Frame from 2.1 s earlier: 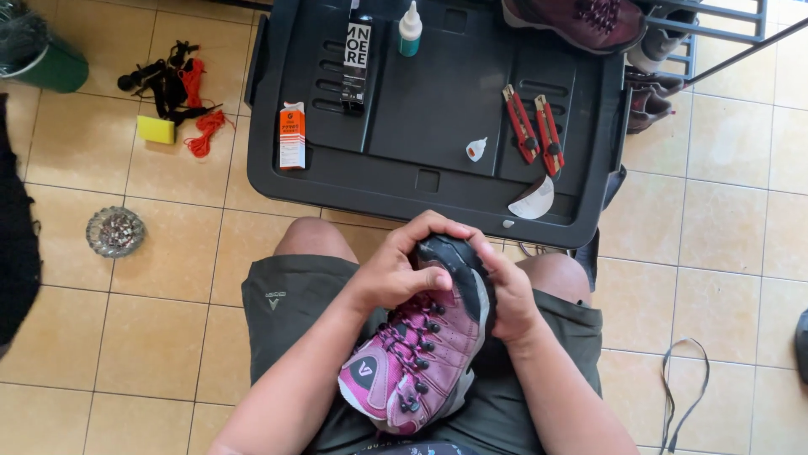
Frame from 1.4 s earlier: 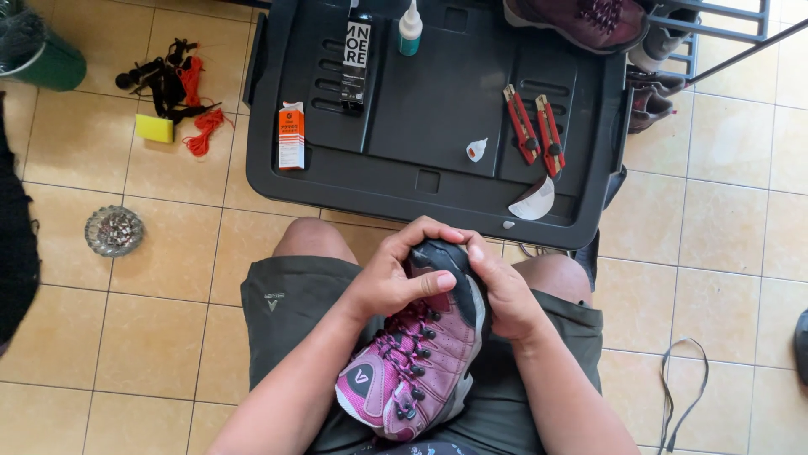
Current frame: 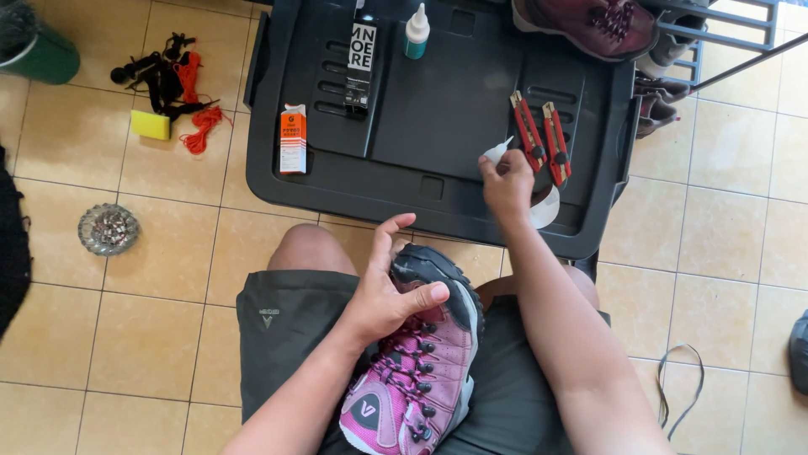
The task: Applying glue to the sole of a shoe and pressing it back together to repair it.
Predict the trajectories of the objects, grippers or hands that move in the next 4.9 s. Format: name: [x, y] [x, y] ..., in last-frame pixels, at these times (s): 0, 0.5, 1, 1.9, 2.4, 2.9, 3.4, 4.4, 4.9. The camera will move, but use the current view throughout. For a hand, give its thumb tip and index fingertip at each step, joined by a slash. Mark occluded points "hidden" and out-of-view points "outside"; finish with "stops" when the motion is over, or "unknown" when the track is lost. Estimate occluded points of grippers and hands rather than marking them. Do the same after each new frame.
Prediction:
pink hiking boot with black toe cap: [417, 354] [422, 363] [433, 372] [445, 381] [446, 384] [447, 386] [447, 386] [442, 385] [440, 385]
small translucent white glue bottle: [495, 154] [526, 264] [537, 303] [540, 329] [542, 335] [542, 338] [542, 341] [541, 355] [541, 360]
left hand: [450, 297]/[415, 221] [465, 305]/[423, 228] [481, 304]/[432, 231] [489, 314]/[444, 242] [491, 318]/[446, 245] [493, 319]/[446, 245] [493, 320]/[447, 246] [483, 325]/[439, 247] [477, 325]/[436, 248]
right hand: [484, 160]/[496, 162] [523, 278]/[526, 257] [530, 313]/[538, 294] [533, 339]/[548, 317] [538, 342]/[547, 325] [537, 342]/[550, 328] [539, 347]/[552, 334] [537, 359]/[549, 347] [532, 362]/[546, 348]

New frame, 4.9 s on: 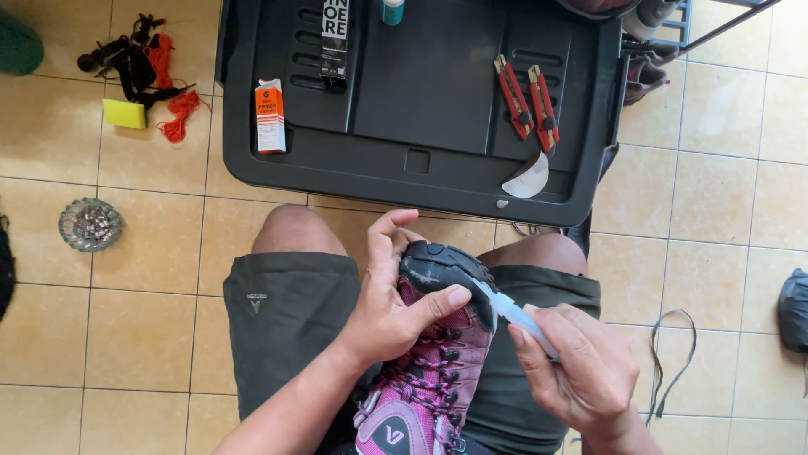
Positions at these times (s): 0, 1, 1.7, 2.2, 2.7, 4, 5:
small translucent white glue bottle: [525, 322] [525, 325] [528, 325] [525, 324] [517, 324] [512, 314] [573, 250]
left hand: [461, 293]/[417, 218] [447, 292]/[409, 217] [449, 297]/[413, 218] [459, 301]/[417, 221] [461, 304]/[416, 221] [486, 312]/[428, 219] [472, 310]/[438, 223]
right hand: [518, 327]/[532, 311] [517, 330]/[531, 315] [520, 330]/[533, 314] [519, 328]/[533, 310] [515, 328]/[532, 312] [519, 321]/[531, 308] [579, 267]/[589, 242]

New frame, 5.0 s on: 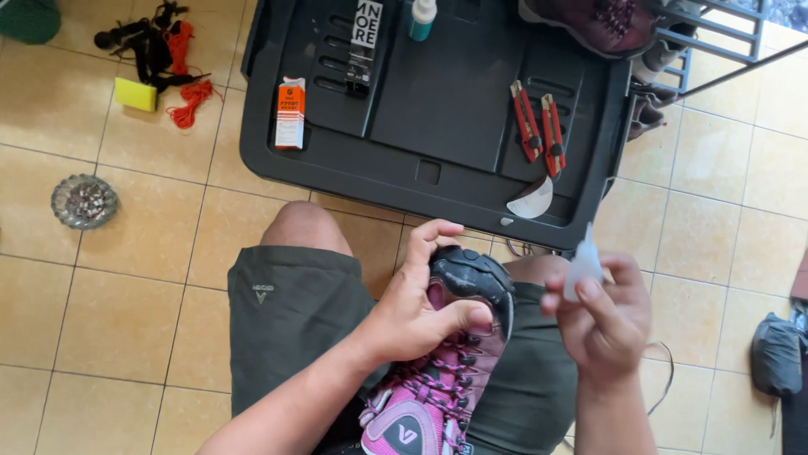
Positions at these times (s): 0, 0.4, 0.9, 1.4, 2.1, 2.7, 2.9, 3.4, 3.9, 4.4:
pink hiking boot with black toe cap: [442, 356] [427, 333] [422, 317] [426, 330] [437, 364] [433, 372] [431, 369] [429, 365] [429, 357] [429, 350]
small translucent white glue bottle: [583, 268] [512, 151] [479, 147] stops
left hand: [486, 316]/[457, 230] [449, 279]/[436, 218] [449, 269]/[443, 218] [453, 287]/[453, 243] [476, 320]/[471, 276] [472, 322]/[471, 286] [472, 317]/[469, 281] [471, 311]/[467, 278] [467, 298]/[463, 268] [468, 290]/[462, 262]
right hand: [586, 286]/[596, 263] [503, 151]/[515, 141] [467, 149]/[485, 144] [464, 157]/[504, 126] [495, 271]/[485, 265] [496, 279]/[489, 275] [509, 274]/[483, 281] [497, 275]/[472, 282] [489, 260]/[466, 272] [486, 249]/[464, 263]

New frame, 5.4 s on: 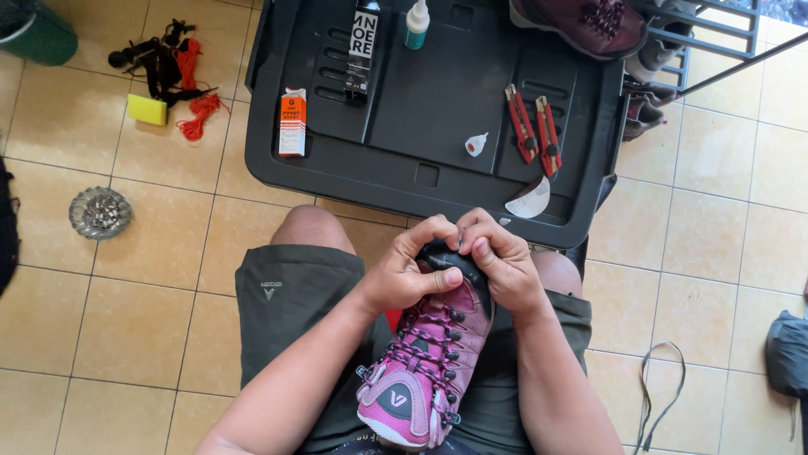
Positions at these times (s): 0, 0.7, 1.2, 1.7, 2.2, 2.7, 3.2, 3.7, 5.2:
pink hiking boot with black toe cap: [428, 344] [429, 346] [428, 346] [429, 345] [431, 345] [427, 343] [425, 341] [422, 342] [460, 348]
left hand: [464, 278]/[454, 251] [465, 279]/[456, 255] [465, 280]/[457, 256] [470, 284]/[457, 230] [469, 284]/[465, 258] [462, 280]/[455, 253] [461, 276]/[452, 248] [458, 276]/[450, 250] [461, 290]/[463, 216]
right hand: [478, 238]/[458, 254] [480, 239]/[461, 255] [480, 240]/[460, 256] [484, 240]/[465, 257] [502, 232]/[478, 229] [511, 288]/[482, 253] [470, 311]/[502, 251] [456, 280]/[475, 256] [480, 263]/[477, 243]

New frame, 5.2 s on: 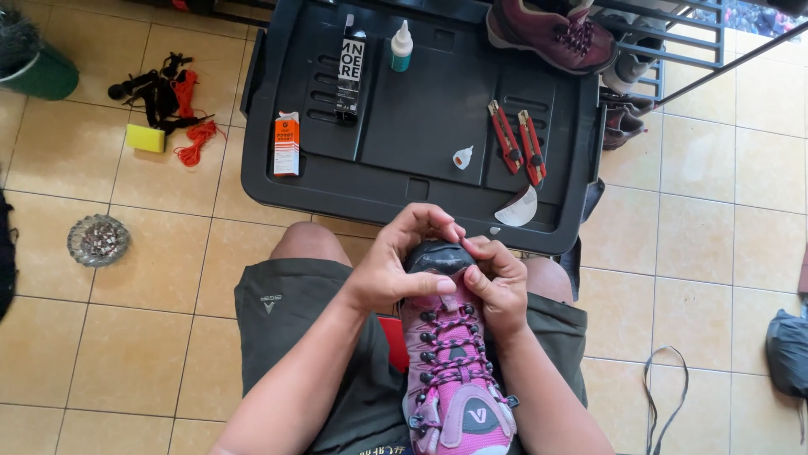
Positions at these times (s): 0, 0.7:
left hand: [450, 292]/[449, 221] [466, 286]/[466, 228]

